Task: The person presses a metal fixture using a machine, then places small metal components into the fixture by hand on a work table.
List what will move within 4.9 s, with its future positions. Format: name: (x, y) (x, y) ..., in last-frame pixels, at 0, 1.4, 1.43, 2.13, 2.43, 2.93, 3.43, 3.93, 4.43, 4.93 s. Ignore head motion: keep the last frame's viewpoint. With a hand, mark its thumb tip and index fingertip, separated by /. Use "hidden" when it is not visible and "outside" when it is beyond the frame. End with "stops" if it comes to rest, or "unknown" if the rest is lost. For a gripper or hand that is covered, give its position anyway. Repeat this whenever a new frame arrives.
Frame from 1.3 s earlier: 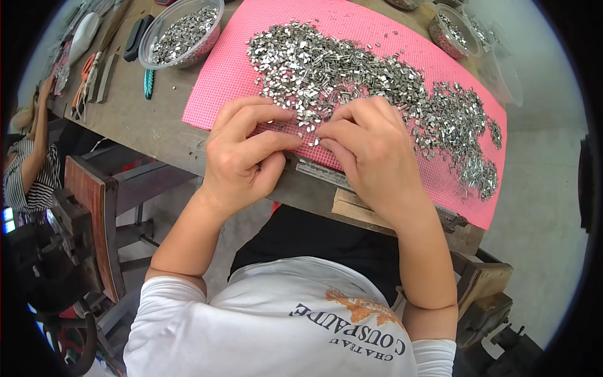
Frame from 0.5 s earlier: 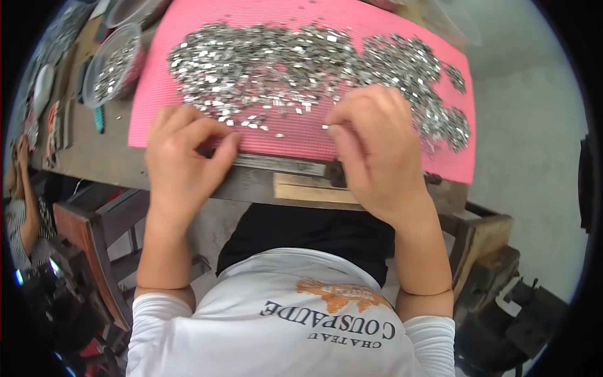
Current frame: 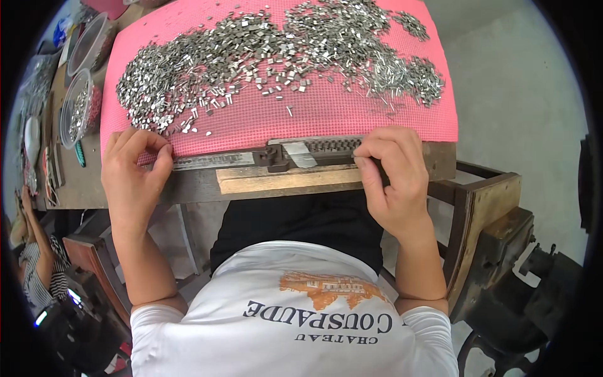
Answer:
long hinged metal fixture: (283, 156) (283, 156) (283, 156) (302, 158) (301, 160) (287, 162) (261, 161) stops
left hand: (160, 151)/(156, 148) (343, 149)/(359, 142) (344, 149)/(359, 141) (276, 172)/(281, 141) (273, 180)/(282, 162) (232, 183)/(252, 156) (180, 143)/(195, 119) (222, 93)/(221, 84) (225, 94)/(226, 87) (252, 78)/(253, 72)
right hand: (361, 158)/(362, 153) (380, 155)/(384, 147) (379, 154)/(384, 147) (384, 167)/(398, 143) (377, 165)/(392, 145) (358, 171)/(366, 144) (296, 120)/(290, 105) (256, 86)/(251, 78) (254, 85)/(251, 77) (328, 93)/(331, 87)

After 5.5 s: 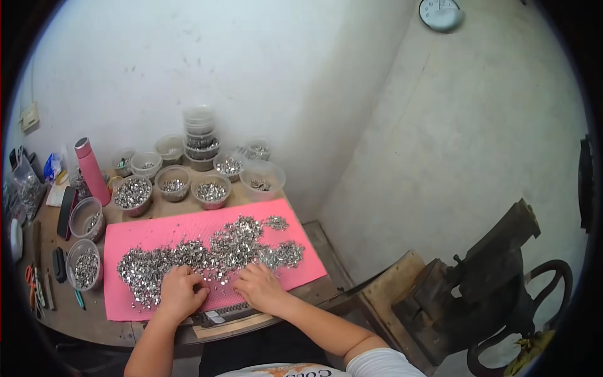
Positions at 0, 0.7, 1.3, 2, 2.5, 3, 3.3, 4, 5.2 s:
small silver metal link: hidden hidden hidden (247, 275) (247, 274) (249, 277) (252, 276) (230, 301) (216, 303)
left hand: (206, 292)/(200, 289) (200, 290)/(196, 287) (196, 287)/(195, 285) (199, 287)/(199, 284) (198, 286)/(197, 283) (199, 287)/(198, 284) (200, 287)/(198, 285) (209, 308)/(207, 304) (209, 310)/(210, 305)
right hand: (238, 290)/(239, 290) (227, 287)/(226, 285) (224, 281)/(224, 280) (245, 272)/(241, 274) (245, 272)/(241, 273) (248, 274)/(242, 275) (252, 274)/(246, 275) (231, 300)/(229, 296) (223, 303)/(218, 297)

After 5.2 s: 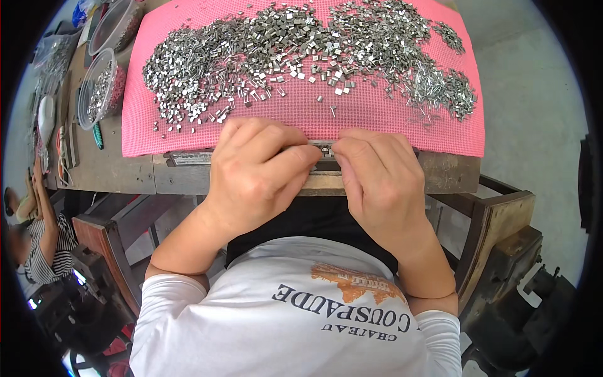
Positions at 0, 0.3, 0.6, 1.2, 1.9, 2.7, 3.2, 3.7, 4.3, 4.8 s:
small silver metal link: hidden hidden hidden hidden (362, 86) (348, 86) (347, 84) (364, 93) hidden hidden
left hand: (303, 163)/(312, 155) (289, 165)/(303, 149) (292, 163)/(304, 148) (291, 108)/(299, 87) (311, 78)/(310, 73) (315, 82)/(302, 75) (308, 86)/(306, 74) (292, 89)/(291, 81) (301, 85)/(297, 77) (298, 84)/(305, 68)
right hand: (344, 158)/(340, 144) (338, 164)/(330, 148) (331, 212)/(320, 203) (337, 338)/(300, 328) (379, 91)/(376, 86) (361, 87)/(363, 82) (355, 89)/(359, 80) (373, 95)/(376, 86) (368, 100)/(369, 95) (369, 101)/(373, 92)

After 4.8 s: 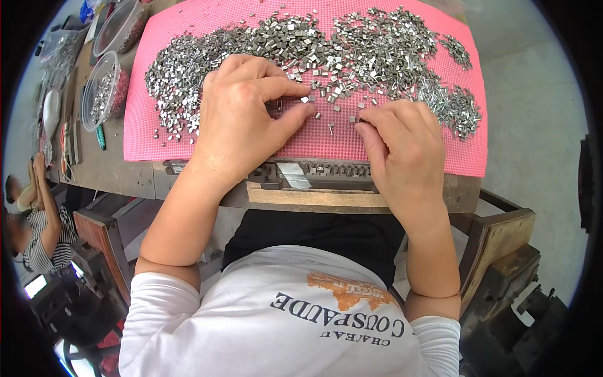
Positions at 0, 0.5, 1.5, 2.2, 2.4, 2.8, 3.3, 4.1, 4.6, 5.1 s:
small silver metal link: (304, 99) (315, 98) (346, 169) (337, 170) (324, 170) (321, 170) hidden hidden hidden hidden
left hand: (293, 105)/(301, 89) (302, 103)/(302, 93) (323, 171)/(335, 164) (318, 182)/(330, 164) (306, 177)/(314, 167) (298, 180)/(306, 170) (294, 180)/(299, 171) (322, 122)/(331, 109) (323, 124)/(320, 120) (290, 126)/(293, 117)
right hand: (364, 126)/(368, 117) (363, 125)/(367, 114) (362, 175)/(365, 164) (366, 179)/(364, 171) (362, 177)/(362, 172) (336, 179)/(334, 171) (314, 175)/(320, 177) outside/(415, 374) outside/(329, 369) (316, 186)/(319, 177)

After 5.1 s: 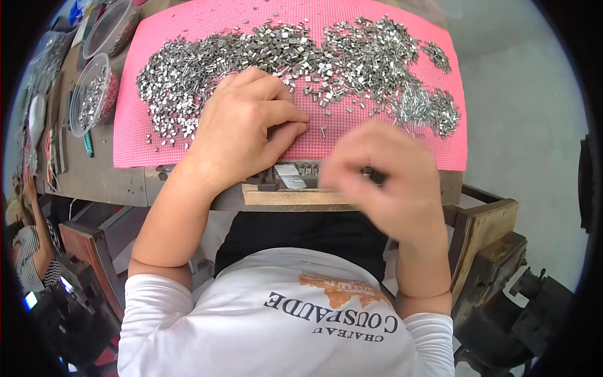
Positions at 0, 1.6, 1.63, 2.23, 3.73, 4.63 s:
long hinged metal fixture: (292, 176) (292, 176) (292, 176) (292, 176) (288, 160) (385, 187)
left hand: (293, 126)/(297, 118) (350, 174)/(361, 167) (352, 174)/(363, 167) (351, 174)/(364, 163) (198, 188)/(198, 165) (395, 221)/(448, 212)
right hand: (327, 180)/(331, 171) (378, 180)/(382, 176) (378, 180)/(383, 177) (387, 170)/(388, 165) unknown

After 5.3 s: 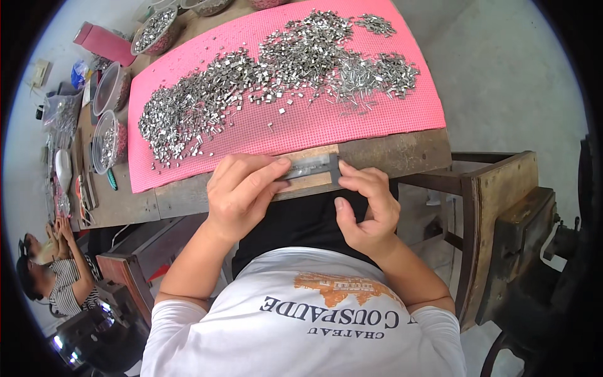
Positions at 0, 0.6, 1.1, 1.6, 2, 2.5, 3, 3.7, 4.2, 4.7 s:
long hinged metal fixture: (297, 170) (282, 168) stops
left hand: (281, 184)/(286, 159) (264, 123)/(258, 116) (272, 126)/(268, 122) (262, 132)/(262, 126) (253, 132)/(255, 124) (260, 136)/(261, 130) (256, 124)/(254, 119) outside (189, 29)/(213, 27) unknown
right hand: (339, 199)/(342, 180) (409, 103)/(414, 97) (408, 89)/(414, 91) (396, 93)/(397, 86) (397, 99)/(389, 86) (360, 129)/(351, 122) (352, 123)/(346, 117) (355, 118)/(345, 113) (358, 116)/(352, 106) (357, 138)/(347, 130)

